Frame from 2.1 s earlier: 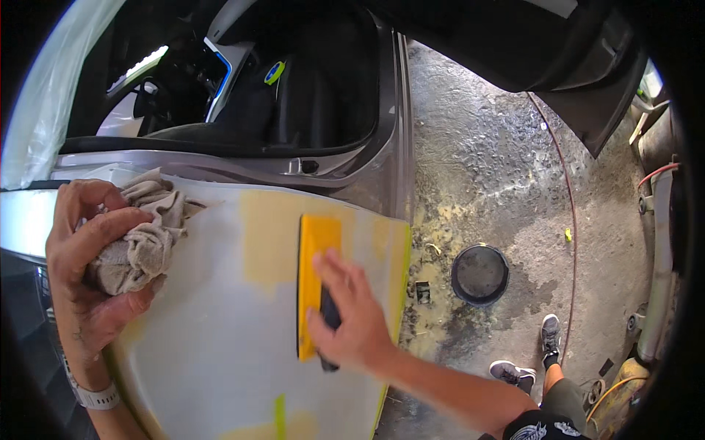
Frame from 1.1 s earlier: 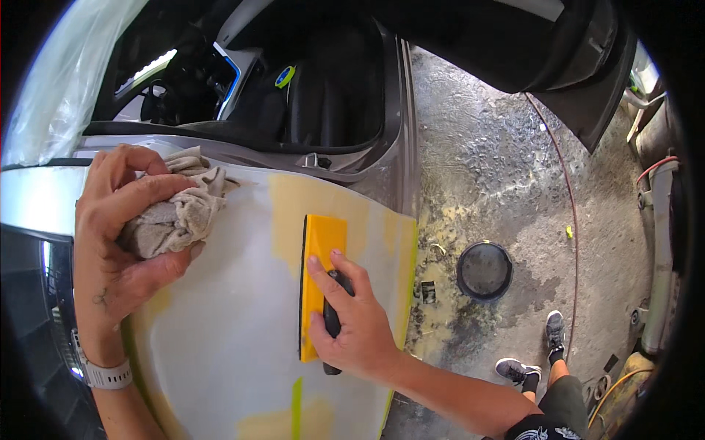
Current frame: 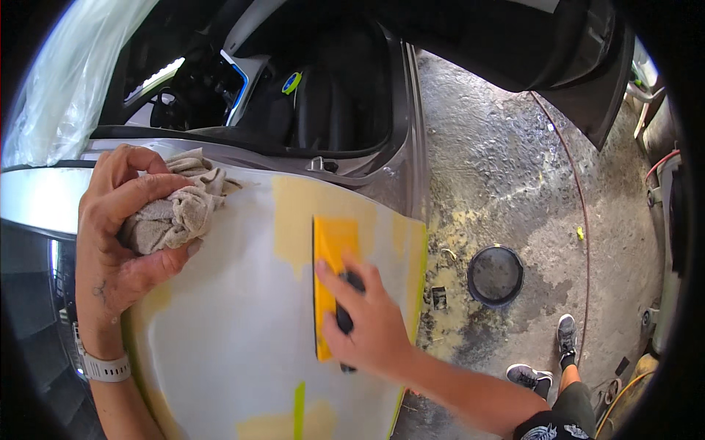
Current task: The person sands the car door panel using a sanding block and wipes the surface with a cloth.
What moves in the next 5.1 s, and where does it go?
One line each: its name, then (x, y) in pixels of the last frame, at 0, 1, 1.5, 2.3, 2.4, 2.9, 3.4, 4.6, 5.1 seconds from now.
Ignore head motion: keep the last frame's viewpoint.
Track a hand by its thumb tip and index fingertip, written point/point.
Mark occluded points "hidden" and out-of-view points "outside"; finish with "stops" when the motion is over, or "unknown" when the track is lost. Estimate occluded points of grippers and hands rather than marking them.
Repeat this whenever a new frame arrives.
yellow sanding block with black handle: (336, 288) (307, 198) (311, 199) (287, 218) (311, 197) (301, 198) (327, 189) (296, 194) (331, 231)
crumpled grey-beige cloth: (176, 205) (178, 202) (192, 199) (151, 207) (180, 201) (161, 206) (184, 200) (180, 208) (177, 204)
left hand: (199, 262)/(180, 183) (187, 250)/(177, 181) (201, 254)/(190, 181) (182, 261)/(171, 185) (195, 258)/(181, 182) (192, 260)/(180, 186) (176, 254)/(166, 183) (197, 266)/(179, 194) (196, 255)/(169, 189)
right hand: (331, 311)/(319, 261) (287, 229)/(286, 167) (290, 226)/(294, 171) (289, 252)/(278, 202) (298, 218)/(295, 167) (303, 205)/(301, 164) (301, 183)/(305, 153) (273, 211)/(283, 170) (317, 262)/(321, 217)

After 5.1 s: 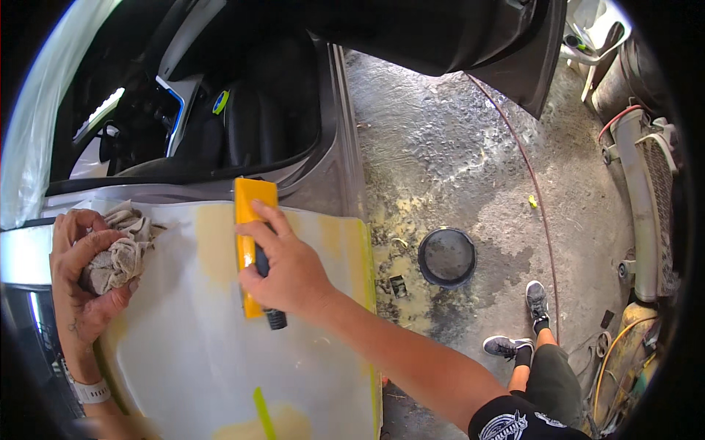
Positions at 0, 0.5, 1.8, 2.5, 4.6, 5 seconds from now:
yellow sanding block with black handle: (258, 247) (348, 339) (295, 283) (272, 285) (345, 240) (345, 314)
crumpled grey-beige cloth: (119, 250) (115, 280) (148, 284) (159, 294) (158, 279) (158, 293)
left hand: (140, 290)/(112, 237) (127, 325)/(101, 280) (153, 317)/(149, 281) (177, 342)/(146, 299) (154, 331)/(143, 296) (159, 335)/(140, 302)
right hand: (251, 277)/(246, 236) (350, 351)/(353, 312) (293, 295)/(300, 257) (268, 294)/(271, 250) (342, 241)/(349, 217) (343, 314)/(349, 290)

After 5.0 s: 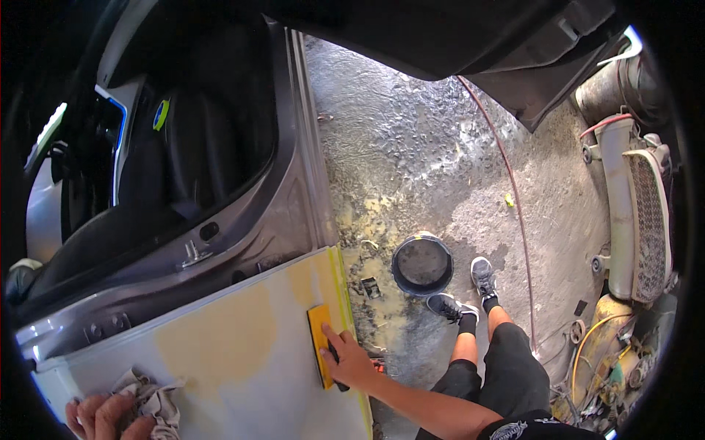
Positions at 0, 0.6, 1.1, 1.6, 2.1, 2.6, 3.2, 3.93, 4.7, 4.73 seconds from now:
yellow sanding block with black handle: (324, 346) (433, 293) (414, 271) (418, 277) (418, 255) (424, 249) (323, 274) (279, 308) (410, 207) (411, 203)
crumpled grey-beige cloth: (150, 405) (161, 342) (187, 296) (315, 280) (405, 272) hidden hidden hidden hidden hidden
left hand: outside/(138, 417) (169, 384)/(147, 352) (242, 316)/(225, 284) (341, 291)/(332, 273) (422, 274)/(415, 263) (430, 266)/(428, 265) (248, 399)/(221, 397) (283, 354)/(261, 361) (429, 255)/(421, 251) (429, 255)/(422, 252)
right hand: (322, 347)/(325, 321) (432, 296)/(423, 277) (429, 271)/(411, 265) (435, 272)/(416, 272) (430, 254)/(420, 252) (425, 250)/(412, 250) (349, 257)/(334, 272) (302, 279)/(291, 304) (415, 209)/(400, 202) (416, 205)/(401, 198)

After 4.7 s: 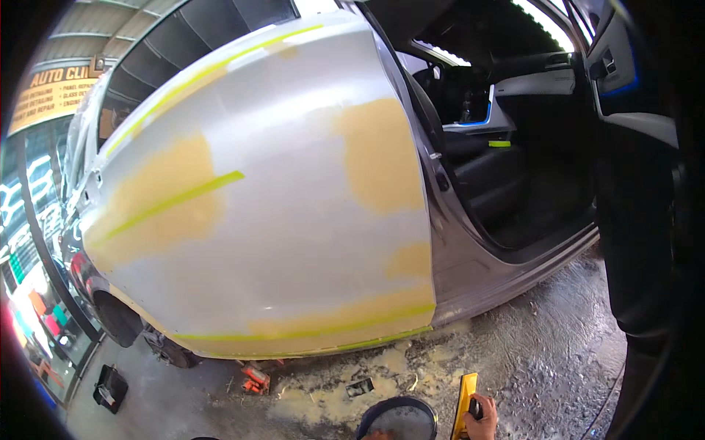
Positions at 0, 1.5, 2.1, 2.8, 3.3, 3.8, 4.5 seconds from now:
yellow sanding block with black handle: (466, 407) (446, 401) (427, 262) (405, 273) (407, 270) (394, 269) (387, 271)
crumpled grey-beige cloth: hidden (350, 81) (356, 87) (366, 88) (367, 84) (364, 88) (356, 87)
left hand: outside (324, 103)/(358, 80) (331, 99)/(363, 84) (337, 98)/(370, 83) (339, 94)/(371, 77) (340, 99)/(369, 85) (329, 102)/(359, 84)
right hand: (464, 413)/(471, 395) (448, 409)/(451, 390) (435, 280)/(424, 273) (409, 295)/(393, 286) (413, 290)/(399, 282) (402, 291)/(385, 281) (396, 295)/(380, 285)

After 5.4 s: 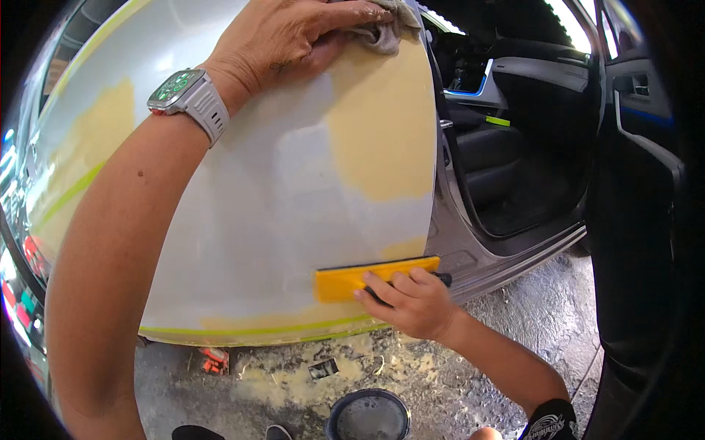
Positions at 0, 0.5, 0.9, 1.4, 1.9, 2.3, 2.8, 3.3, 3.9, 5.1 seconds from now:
yellow sanding block with black handle: (377, 279) (385, 286) (375, 283) (383, 287) (405, 285) (382, 278) (391, 265) (389, 262) (435, 270) (417, 344)
crumpled grey-beige cloth: (386, 22) (373, 32) (375, 34) (380, 33) (384, 26) (381, 29) (379, 27) (380, 27) (392, 18) (385, 14)
left hand: (338, 33)/(384, 13) (336, 26)/(381, 13) (336, 28)/(384, 13) (338, 31)/(378, 13) (344, 29)/(387, 15) (337, 28)/(383, 15) (334, 30)/(377, 15) (334, 35)/(380, 20) (351, 28)/(403, 10) (332, 28)/(382, 13)
right hand: (388, 306)/(371, 293) (397, 313)/(382, 300) (386, 306)/(370, 294) (392, 311)/(377, 302) (408, 310)/(394, 298) (389, 303)/(374, 292) (401, 292)/(385, 280) (401, 288)/(383, 276) (436, 287)/(422, 278) (410, 360)/(436, 333)

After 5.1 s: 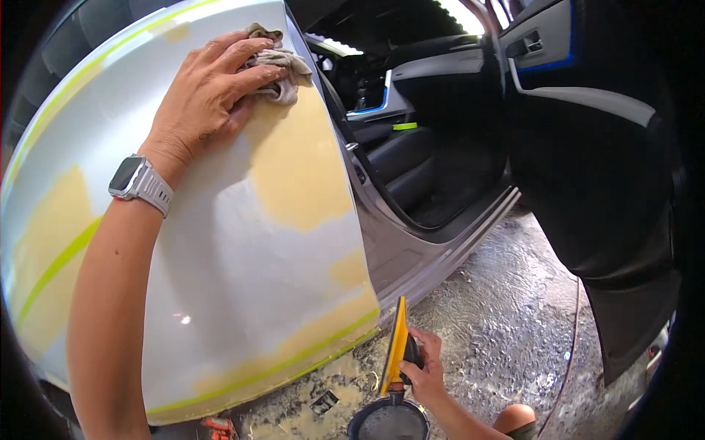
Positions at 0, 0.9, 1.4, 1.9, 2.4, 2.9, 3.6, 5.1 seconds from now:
yellow sanding block with black handle: (398, 346) (369, 273) (370, 275) (365, 277) (351, 282) (347, 278) (365, 287) (378, 272)
crumpled grey-beige cloth: (277, 68) (284, 69) (289, 76) (295, 77) (294, 78) (281, 73) (296, 79) (293, 74)
left hand: (235, 93)/(274, 67) (255, 92)/(284, 71) (256, 92)/(290, 72) (255, 92)/(287, 72) (251, 92)/(288, 71) (247, 92)/(283, 71) (255, 96)/(295, 75) (248, 89)/(283, 67)
right hand: (398, 363)/(411, 330) (349, 284)/(370, 261) (349, 282)/(367, 261) (338, 283)/(356, 259) (324, 289)/(340, 264) (329, 289)/(348, 265) (350, 290)/(367, 269) (361, 280)/(376, 259)

